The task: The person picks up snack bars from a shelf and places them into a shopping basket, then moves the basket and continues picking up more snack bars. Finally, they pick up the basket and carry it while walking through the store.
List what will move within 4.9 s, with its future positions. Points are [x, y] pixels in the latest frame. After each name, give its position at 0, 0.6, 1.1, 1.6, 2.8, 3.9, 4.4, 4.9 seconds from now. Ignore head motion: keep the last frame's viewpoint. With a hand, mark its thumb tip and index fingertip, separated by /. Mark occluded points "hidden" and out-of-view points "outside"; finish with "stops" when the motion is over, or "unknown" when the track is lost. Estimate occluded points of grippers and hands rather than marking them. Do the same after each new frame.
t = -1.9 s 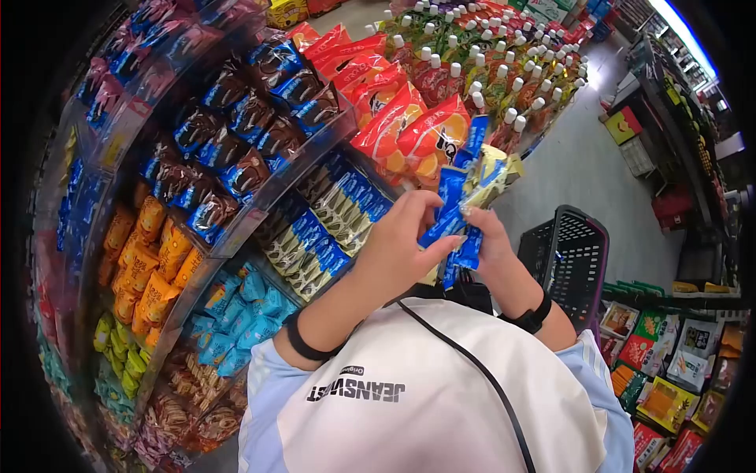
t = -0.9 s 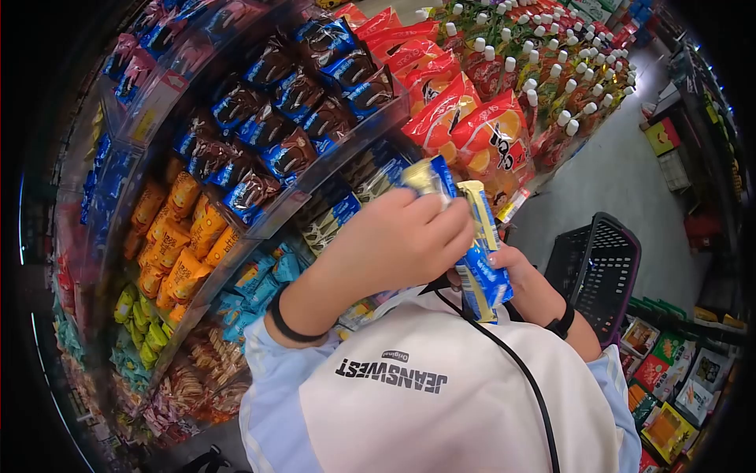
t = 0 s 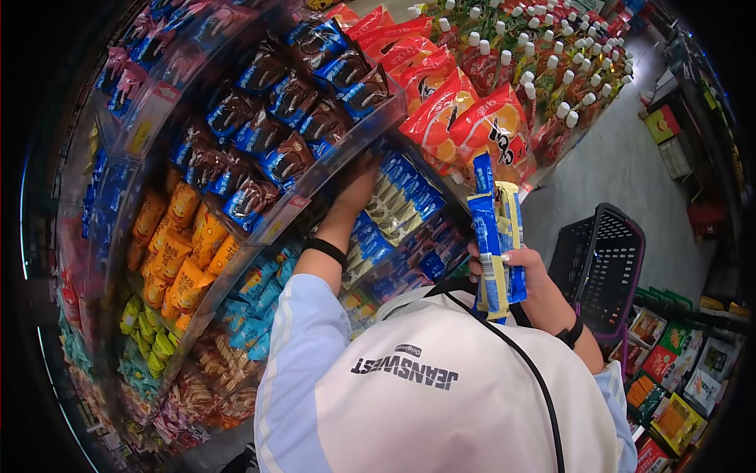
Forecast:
bunch of blue and cream snack bars: [495, 240] [487, 245] [492, 247] [499, 246] [500, 244] [485, 252] [493, 245] [501, 239]
blue and cream snack bar: hidden [473, 250] [468, 279] [370, 202] hidden hidden hidden hidden
blue and cream snack bar: hidden hidden hidden hidden hidden [462, 256] [451, 243] [389, 175]
left hand: [375, 170]/[375, 157] [457, 265]/[485, 262] [447, 261]/[457, 257] [369, 199]/[383, 189] [375, 178]/[385, 160] [467, 254]/[456, 228] [449, 252]/[449, 224] [387, 184]/[397, 172]
right hand: [508, 259]/[477, 234] [491, 253]/[468, 227] [491, 258]/[468, 232] [500, 248]/[480, 230] [499, 243]/[481, 227] [485, 252]/[465, 232] [492, 244]/[479, 226] [496, 244]/[485, 221]

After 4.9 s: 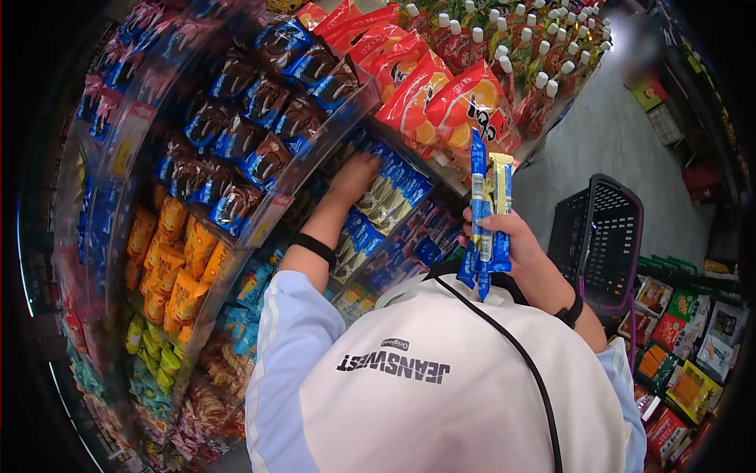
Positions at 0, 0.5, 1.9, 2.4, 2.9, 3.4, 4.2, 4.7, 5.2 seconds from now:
bunch of blue and cream snack bars: [489, 215] [483, 213] [478, 211] [483, 209] [482, 213] [481, 215] [473, 216] stops
left hand: [372, 175]/[381, 161] [366, 183]/[363, 174] [349, 161]/[347, 156] [380, 171]/[368, 141] [369, 167]/[349, 145] [382, 172]/[385, 148] [336, 175]/[334, 159] [345, 175]/[343, 163] [342, 190]/[336, 162]
right hand: [484, 221]/[471, 199] [479, 219]/[466, 200] [475, 218]/[461, 200] [479, 215]/[466, 197] [477, 217]/[466, 202] [476, 218]/[466, 205] stops

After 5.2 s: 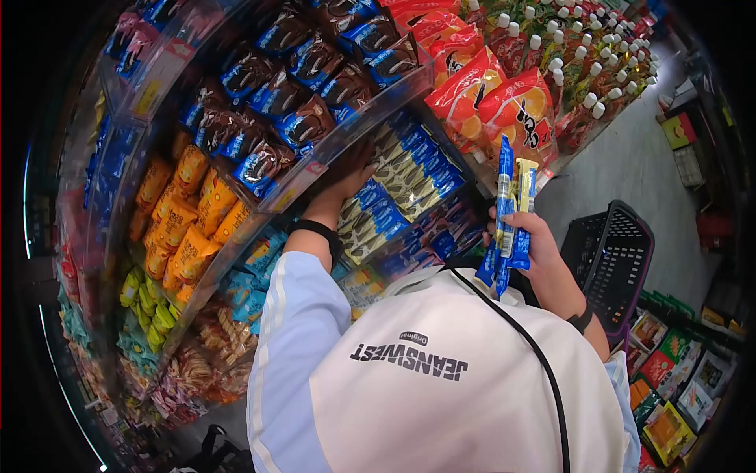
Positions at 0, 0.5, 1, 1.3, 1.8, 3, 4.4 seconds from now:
bunch of blue and cream snack bars: [512, 214] [511, 214] [518, 227] [521, 230] [521, 229] stops
blue and cream snack bar: [506, 193] [503, 191] [423, 164] [406, 156] [413, 156] hidden hidden
left hand: [372, 168]/[371, 139] [422, 170]/[429, 148] [427, 156]/[431, 150] [411, 181]/[403, 169] [416, 173]/[415, 165] [373, 190]/[389, 186] [416, 187]/[423, 162]

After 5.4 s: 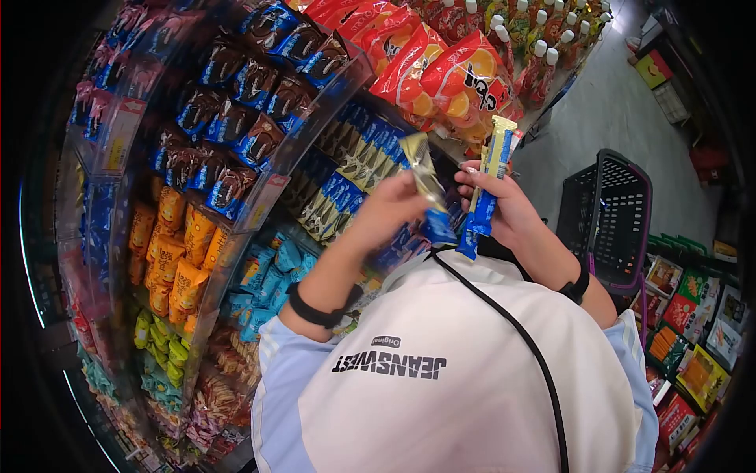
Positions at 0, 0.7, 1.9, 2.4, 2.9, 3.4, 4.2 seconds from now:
bunch of blue and cream snack bars: [487, 187] [496, 192] [492, 187] [454, 198] [466, 209] hidden hidden
blue and cream snack bar: [429, 189] [386, 158] hidden hidden hidden hidden hidden
blue and cream snack bar: hidden hidden [498, 168] [444, 180] [414, 184] [364, 172] [360, 185]
blue and cream snack bar: hidden hidden hidden hidden hidden [533, 201] [498, 184]
left hand: [433, 199]/[438, 182] [378, 178]/[383, 175] [385, 178]/[392, 163] [438, 200]/[434, 190] [411, 188]/[415, 178] [374, 175]/[375, 157] [372, 181]/[359, 182]
right hand: [474, 173]/[467, 165] [483, 180]/[478, 170] [479, 176]/[475, 168] [440, 201]/[434, 197] [442, 206]/[435, 185] [521, 181]/[517, 178] [478, 173]/[477, 171]

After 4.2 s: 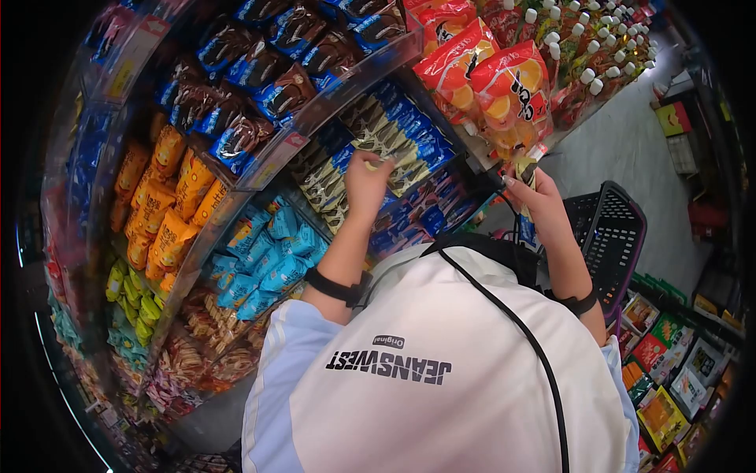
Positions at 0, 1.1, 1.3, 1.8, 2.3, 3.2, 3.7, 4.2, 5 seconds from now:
blue and cream snack bar: [526, 195] [454, 174] [415, 182] [394, 181] [392, 182] [412, 177] [413, 176] [413, 176] hidden
left hand: [392, 162]/[378, 160] [471, 198]/[467, 181] [440, 190]/[449, 192] [342, 256]/[341, 255] [354, 260]/[351, 253] [375, 206]/[382, 195] [366, 195]/[361, 182] [374, 198]/[369, 196] [543, 300]/[541, 297]
right hand: [509, 180]/[507, 178] [482, 175]/[468, 164] [459, 205]/[448, 196] [387, 188]/[380, 178] [373, 195]/[369, 191] [422, 172]/[415, 167] [409, 166]/[399, 155] [449, 176]/[443, 166] [602, 322]/[603, 317]

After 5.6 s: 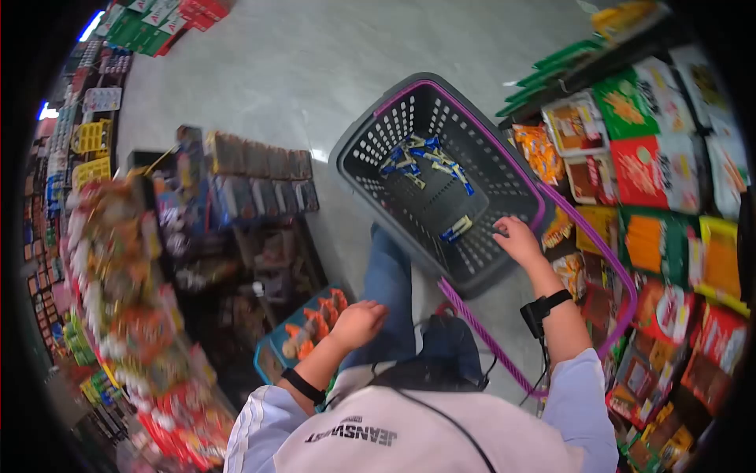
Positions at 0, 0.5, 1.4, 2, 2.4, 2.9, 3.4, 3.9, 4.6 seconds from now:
handful of blue and cream snack bars: [408, 158] [406, 159] hidden hidden hidden hidden hidden hidden [410, 180]
left hand: [383, 319]/[384, 313] [356, 215]/[359, 211] [347, 208]/[348, 204] [346, 208]/[346, 205] [345, 206]/[347, 203] [348, 204]/[349, 201] [349, 205]/[350, 202] stops
right hand: [497, 236]/[498, 226] [406, 175]/[409, 167] [386, 155]/[403, 161] [411, 159]/[419, 147] [408, 160]/[414, 146] [419, 144]/[419, 131] [419, 162]/[416, 146] [415, 164]/[415, 145] [418, 180]/[406, 170]

